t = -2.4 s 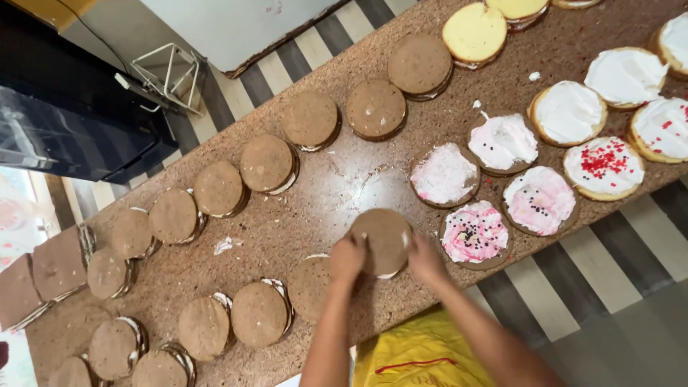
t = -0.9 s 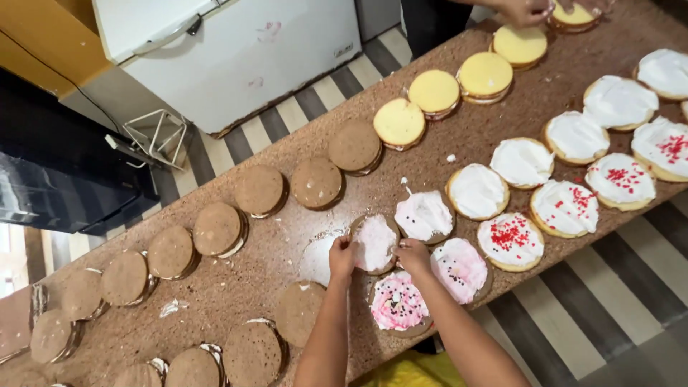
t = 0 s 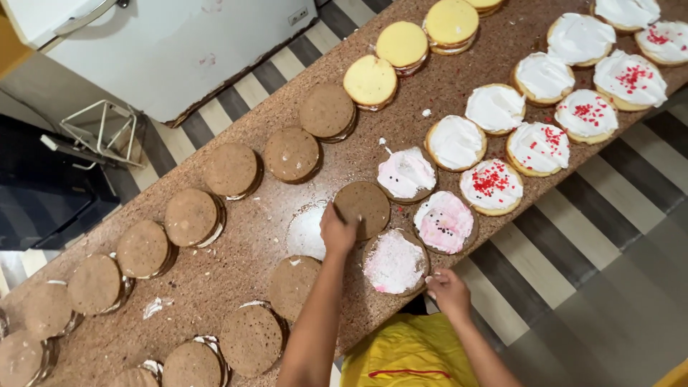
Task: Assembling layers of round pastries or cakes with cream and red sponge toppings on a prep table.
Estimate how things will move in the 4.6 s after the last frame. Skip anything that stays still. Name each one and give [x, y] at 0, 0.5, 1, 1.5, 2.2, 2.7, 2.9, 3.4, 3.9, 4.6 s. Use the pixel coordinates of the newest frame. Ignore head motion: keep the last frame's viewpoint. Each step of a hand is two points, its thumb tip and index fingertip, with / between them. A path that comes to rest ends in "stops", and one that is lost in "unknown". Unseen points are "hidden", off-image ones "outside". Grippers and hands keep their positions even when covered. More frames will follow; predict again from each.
plain chocolate sponge round: [361, 209] [372, 233] [376, 245] [380, 239] [337, 254] stops
plain chocolate sponge round: hidden hidden hidden hidden hidden [414, 169] [414, 169] [417, 163] [423, 204] [408, 208]
cream-frosted chocolate layer: [406, 174] [406, 174] [406, 174] [406, 174] [416, 171] [448, 220] [449, 221] [439, 219] hidden hidden
left hand: [358, 218]/[332, 203] [379, 251]/[387, 245] [398, 258]/[400, 249] [370, 230]/[359, 208] [389, 172]/[386, 170] [419, 225]/[416, 218] [420, 222]/[414, 215] [409, 165]/[394, 160] [434, 228]/[436, 211] [398, 204]/[389, 210]
right hand: [427, 279]/[431, 270] [404, 269]/[405, 264] [410, 270]/[409, 256] [406, 253]/[405, 251] [435, 175]/[437, 174] [475, 227]/[477, 215] [478, 225]/[481, 215] [465, 240]/[463, 232] [458, 226]/[454, 218] [425, 206]/[430, 197]

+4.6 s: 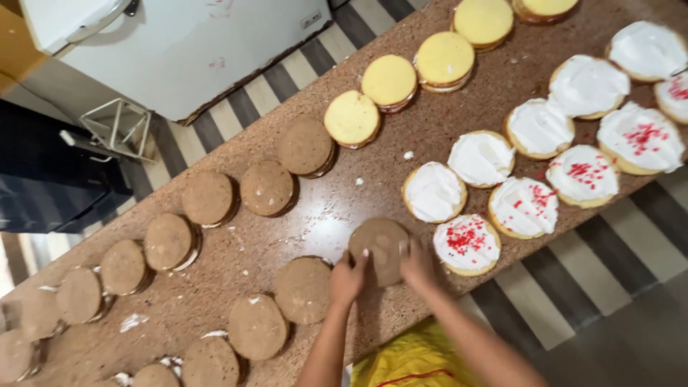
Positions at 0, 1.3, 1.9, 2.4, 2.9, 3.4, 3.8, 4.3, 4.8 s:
white-frosted vanilla layer: [434, 192] [434, 192] [454, 182] [492, 230] [483, 231] hidden hidden hidden hidden
white-frosted vanilla layer: [480, 158] [480, 158] [480, 158] [480, 158] [480, 158] [480, 158] [480, 158] [480, 158] [497, 159]
plain yellow sponge round: hidden hidden hidden [463, 177] [458, 181] [470, 218] [471, 217] [449, 219] [449, 219]
left hand: [365, 252]/[359, 253] [431, 243]/[428, 231] [436, 177]/[431, 178] [467, 228]/[464, 222] [452, 175]/[426, 156] [484, 240]/[491, 230] [504, 227]/[490, 206] [483, 163]/[469, 154] [479, 151]/[477, 149]
right hand: [402, 247]/[409, 236] [551, 237]/[546, 230] [476, 190]/[473, 185] [524, 229]/[523, 221] [518, 251]/[514, 243] [490, 246]/[483, 239] [497, 244]/[490, 237] [517, 194]/[512, 186] [532, 157]/[531, 152]

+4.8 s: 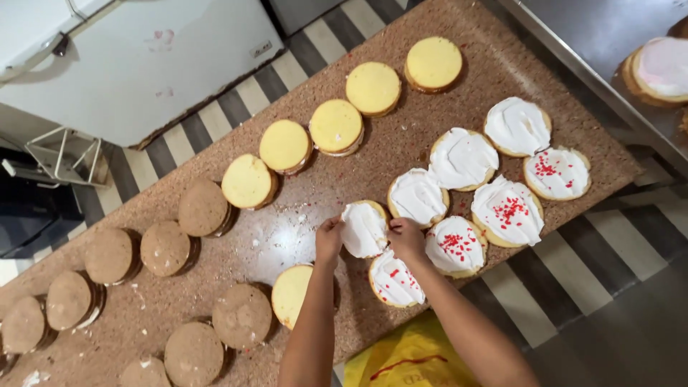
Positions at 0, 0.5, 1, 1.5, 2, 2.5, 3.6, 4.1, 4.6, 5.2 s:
white-frosted vanilla layer: [364, 229] [404, 269] [398, 266] hidden hidden hidden hidden hidden hidden hidden
white-frosted vanilla layer: [417, 198] [417, 198] [417, 198] [417, 198] [417, 198] [417, 198] [417, 198] [397, 208] [414, 207] [448, 244]
plain yellow sponge round: hidden [370, 221] [373, 220] [376, 254] [364, 270] [360, 264] [333, 263] stops
left hand: [342, 223]/[344, 220] [376, 268]/[374, 259] [365, 218]/[349, 208] [391, 276]/[396, 262] [385, 278]/[383, 255] [348, 272]/[341, 281] [380, 283]/[381, 269] [375, 203]/[365, 198] [388, 203]/[384, 201] [423, 244]/[415, 239]
right hand: [387, 232]/[391, 226] [431, 268]/[432, 258] [429, 285]/[427, 275] [413, 272]/[409, 262] [389, 256]/[389, 257] [356, 232]/[358, 233] [409, 298]/[403, 289] [438, 212]/[438, 199] [444, 209]/[444, 201] [483, 249]/[489, 237]

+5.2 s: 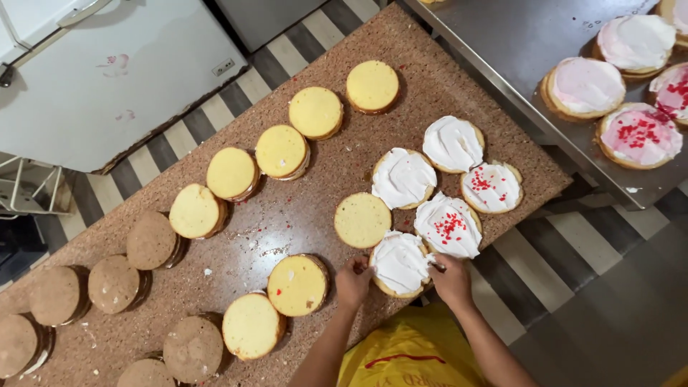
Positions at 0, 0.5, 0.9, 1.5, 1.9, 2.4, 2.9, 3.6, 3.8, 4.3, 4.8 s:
white-frosted vanilla layer: [403, 178] [403, 178] [403, 178] [403, 178] [403, 178] [403, 178] [386, 183] [439, 233] [440, 233] [424, 225] hidden
plain yellow sponge round: [362, 220] [362, 218] [369, 249] [372, 248] [363, 247] [338, 258] stops
plain yellow sponge round: hidden hidden hidden hidden hidden hidden hidden [406, 178] [406, 178] [408, 175] [413, 216]
left hand: [373, 266]/[366, 261] [354, 225]/[349, 213] [383, 267]/[386, 252] [397, 260]/[394, 237] [389, 247]/[383, 225] [368, 226]/[361, 220] [365, 178]/[367, 179] [414, 233]/[409, 223] [409, 219]/[401, 211] [404, 196]/[402, 187] [446, 237]/[432, 217]
right hand: [431, 267]/[436, 254] [413, 283]/[409, 278] [404, 271]/[401, 265] [365, 224]/[367, 225] [405, 270]/[399, 257] [455, 225]/[458, 219] [415, 184]/[415, 181] [470, 236]/[476, 223] [477, 240]/[481, 229] [455, 244]/[448, 235] [445, 193]/[442, 181]

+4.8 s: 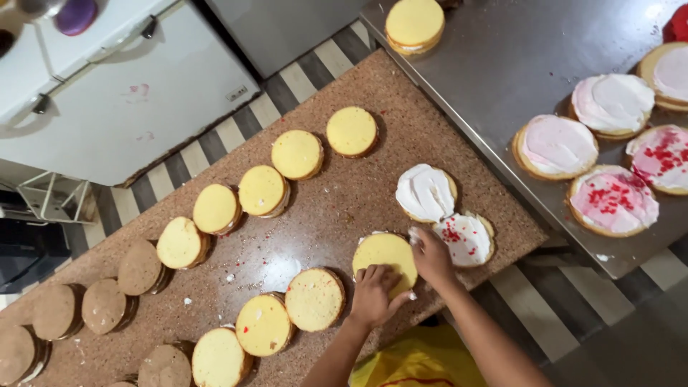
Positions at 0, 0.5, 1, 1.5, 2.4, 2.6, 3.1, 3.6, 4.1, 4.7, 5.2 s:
white-frosted vanilla layer: [426, 192] [426, 192] [426, 192] [426, 192] [426, 192] [426, 192] [428, 199] [466, 236] [458, 231] hidden hidden
plain yellow sponge round: [384, 263] [385, 264] [381, 262] [376, 260] [345, 259] stops
plain yellow sponge round: hidden hidden hidden hidden hidden hidden hidden [432, 189] [432, 182] [449, 210] [455, 204]
left hand: [408, 292]/[399, 268] [389, 242]/[373, 222] [386, 279]/[386, 268] [362, 264]/[347, 267] [380, 246]/[377, 238] [390, 212]/[381, 212] [403, 204]/[401, 196] [437, 240]/[432, 231] [424, 188]/[410, 176] [466, 232]/[462, 212] [473, 221]/[465, 192]
right hand: [415, 244]/[413, 230] [408, 287]/[405, 284] [367, 236]/[373, 239] [397, 244]/[394, 235] [480, 269]/[484, 263] [468, 235]/[470, 225] [451, 206]/[451, 195] [496, 239]/[496, 226] [481, 257]/[479, 245] [489, 239]/[485, 225] [470, 237]/[469, 220]

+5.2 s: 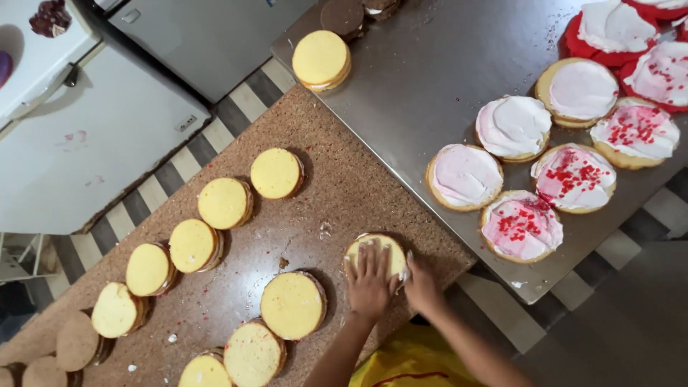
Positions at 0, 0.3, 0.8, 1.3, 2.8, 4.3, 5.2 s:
plain yellow sponge round: [375, 260] [367, 262] [365, 263] [345, 265] [347, 279] stops
pale pink frosted vanilla layer: [466, 176] [466, 176] [466, 176] [466, 176] [544, 239] hidden hidden
plain yellow sponge round: hidden hidden hidden hidden [487, 188] [538, 211] [482, 226]
left hand: [397, 273]/[386, 244] [357, 262]/[348, 271] [387, 283]/[392, 271] [394, 276]/[391, 263] [509, 245]/[501, 234] [609, 222]/[589, 205] [498, 137]/[492, 135]
right hand: [406, 279]/[405, 260] [390, 254]/[385, 233] [396, 272]/[391, 257] [492, 315]/[487, 301] [586, 244]/[588, 229] [581, 237]/[566, 234] [553, 147]/[549, 146]

